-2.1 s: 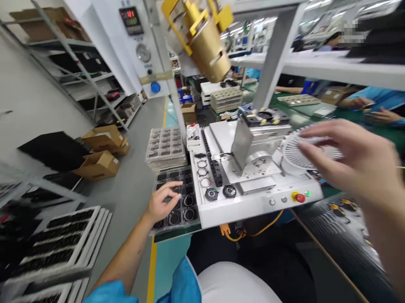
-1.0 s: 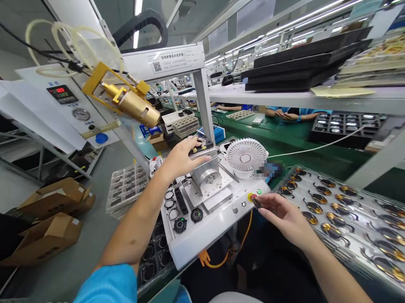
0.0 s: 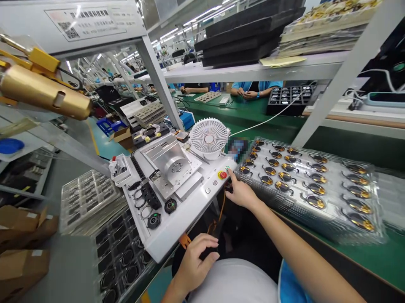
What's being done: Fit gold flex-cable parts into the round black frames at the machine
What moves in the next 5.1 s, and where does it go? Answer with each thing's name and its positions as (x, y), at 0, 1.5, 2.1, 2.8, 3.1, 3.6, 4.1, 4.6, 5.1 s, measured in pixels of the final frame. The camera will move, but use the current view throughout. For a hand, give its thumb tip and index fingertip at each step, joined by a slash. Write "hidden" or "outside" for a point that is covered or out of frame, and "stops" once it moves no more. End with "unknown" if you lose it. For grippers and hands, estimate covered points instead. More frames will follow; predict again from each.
round black watch frame: (228, 187) (214, 235) (207, 249) (198, 238) (195, 246) (218, 250) (219, 253) (205, 239) (202, 241)
round display with gold flex cable: (246, 171) (248, 165) (214, 218) (205, 216) (199, 222) (209, 215) (215, 216) (217, 224) (204, 241)
left hand: (216, 253)/(219, 247) (216, 243)/(214, 226) (202, 266)/(211, 220) (195, 248)/(203, 216) (192, 258)/(199, 219) (231, 266)/(209, 216) (229, 278)/(216, 230) (211, 257)/(205, 224) (206, 261)/(198, 229)
right hand: (227, 191)/(227, 170) (245, 170)/(246, 169) (222, 224)/(212, 225) (208, 201)/(212, 202) (198, 172)/(205, 171) (207, 216)/(205, 210) (210, 217)/(214, 217) (212, 225)/(219, 225) (201, 245)/(213, 233)

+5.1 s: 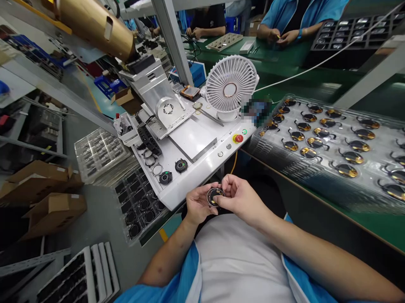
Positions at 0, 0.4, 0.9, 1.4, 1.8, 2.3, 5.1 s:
round black watch frame: (215, 197) (216, 198) (217, 198) (217, 195) (192, 186) (192, 193) hidden
round display with gold flex cable: (216, 197) (216, 198) (217, 198) (217, 195) (192, 186) (192, 193) hidden
left hand: (216, 213)/(209, 187) (214, 213)/(206, 187) (214, 214)/(205, 189) (221, 210)/(208, 189) (196, 191)/(192, 177) (212, 197)/(194, 174) (128, 221)/(130, 226)
right hand: (213, 199)/(226, 191) (212, 200)/(222, 189) (208, 199)/(221, 187) (209, 197)/(223, 196) (206, 152)/(216, 151) (205, 178)/(214, 180) (185, 90)/(186, 86)

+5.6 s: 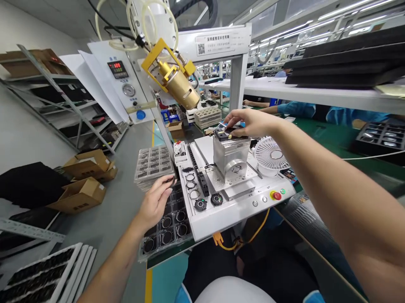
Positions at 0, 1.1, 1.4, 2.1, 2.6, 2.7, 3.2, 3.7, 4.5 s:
round black watch frame: (227, 130) (280, 207) (280, 206) (265, 255) (251, 251) (250, 252) (253, 254) (248, 247) (266, 276)
round black watch frame: (173, 181) (219, 122) stops
round display with gold flex cable: (318, 194) (318, 194) (318, 194) (318, 194) (313, 192) (310, 191) (293, 223) (255, 231) (258, 227)
left hand: (170, 190)/(178, 184) (234, 163)/(228, 147) (231, 235)/(231, 229) (263, 263)/(259, 241) (254, 258)/(247, 243) (253, 258)/(247, 243) (252, 259)/(252, 240) (244, 252)/(250, 233) outside/(259, 234)
right hand: (231, 134)/(225, 124) (273, 211)/(279, 191) (275, 210)/(280, 190) (262, 277)/(263, 237) (316, 196)/(314, 192) (313, 196)/(311, 193) (294, 220)/(286, 217) (261, 217)/(264, 224) (257, 232)/(251, 223)

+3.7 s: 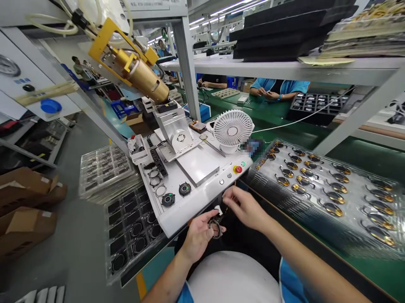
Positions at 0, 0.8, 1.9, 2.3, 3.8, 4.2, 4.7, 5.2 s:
round black watch frame: (215, 229) (234, 247) (216, 228) (219, 233) (219, 231) (206, 220) (209, 223) (212, 216)
round display with gold flex cable: (221, 210) (223, 206) (231, 226) (223, 231) (224, 228) (209, 219) (208, 223) (211, 215)
left hand: (213, 234)/(218, 213) (244, 273)/(226, 211) (218, 241)/(212, 216) (220, 248)/(214, 221) (221, 246)/(212, 220) (208, 230)/(200, 211) (216, 235)/(200, 205) (219, 228)/(204, 201)
right hand: (225, 196)/(228, 201) (223, 211)/(219, 203) (224, 225)/(229, 226) (218, 236)/(231, 228) (215, 228)/(226, 231) (202, 220)/(213, 219) (216, 167)/(224, 173) (212, 215)/(221, 222)

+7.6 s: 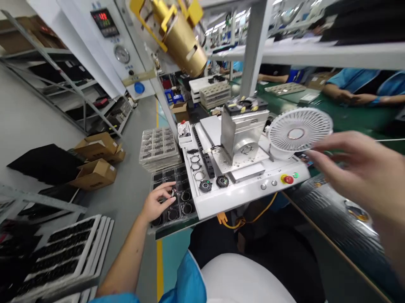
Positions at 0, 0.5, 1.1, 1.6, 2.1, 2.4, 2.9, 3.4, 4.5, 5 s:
round black watch frame: (244, 104) (243, 101) (282, 179) (296, 197) (287, 189) (271, 222) (260, 226) (251, 232) (247, 233) (268, 246)
round black watch frame: (172, 192) (173, 175) (232, 101) (240, 106) (227, 93) stops
round display with gold flex cable: hidden hidden hidden hidden hidden hidden (374, 166) (362, 163) (252, 213) (269, 209)
left hand: (175, 198)/(169, 203) (178, 183)/(173, 172) (231, 105)/(233, 105) (254, 131)/(247, 102) (243, 199)/(243, 186) (259, 232)/(258, 216) (262, 232)/(258, 215) (252, 237)/(249, 222) (247, 242)/(247, 211) (267, 262)/(270, 216)
right hand: (295, 143)/(298, 143) (244, 106)/(239, 101) (285, 185)/(280, 176) (293, 203)/(294, 191) (281, 192)/(290, 173) (270, 226)/(273, 200) (291, 199)/(293, 188) (334, 154)/(335, 158) (260, 162)/(268, 163) (267, 211)/(262, 205)

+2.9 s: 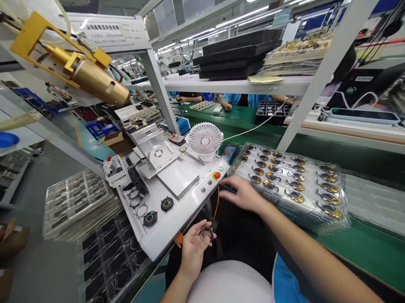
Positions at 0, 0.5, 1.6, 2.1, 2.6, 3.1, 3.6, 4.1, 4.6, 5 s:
round black watch frame: (206, 233) (203, 244) (196, 250) (217, 249) (211, 251) (208, 247) (198, 241) stops
round display with gold flex cable: (247, 152) (243, 152) (195, 226) (208, 213) (206, 218) (211, 222) (199, 240) stops
left hand: (209, 238)/(206, 222) (205, 248)/(202, 234) (197, 259)/(196, 225) (224, 263)/(211, 218) (220, 271)/(210, 232) (214, 263)/(204, 228) (202, 258)/(193, 231) (202, 259)/(193, 231) (200, 254)/(190, 229) (202, 253)/(193, 230)
right hand: (222, 194)/(221, 185) (232, 150)/(234, 152) (195, 173)/(201, 172) (207, 216)/(206, 211) (204, 218)/(206, 218) (208, 223)/(215, 224) (196, 244)/(207, 234) (198, 243)/(205, 231) (191, 239)/(203, 232) (192, 238)/(205, 242)

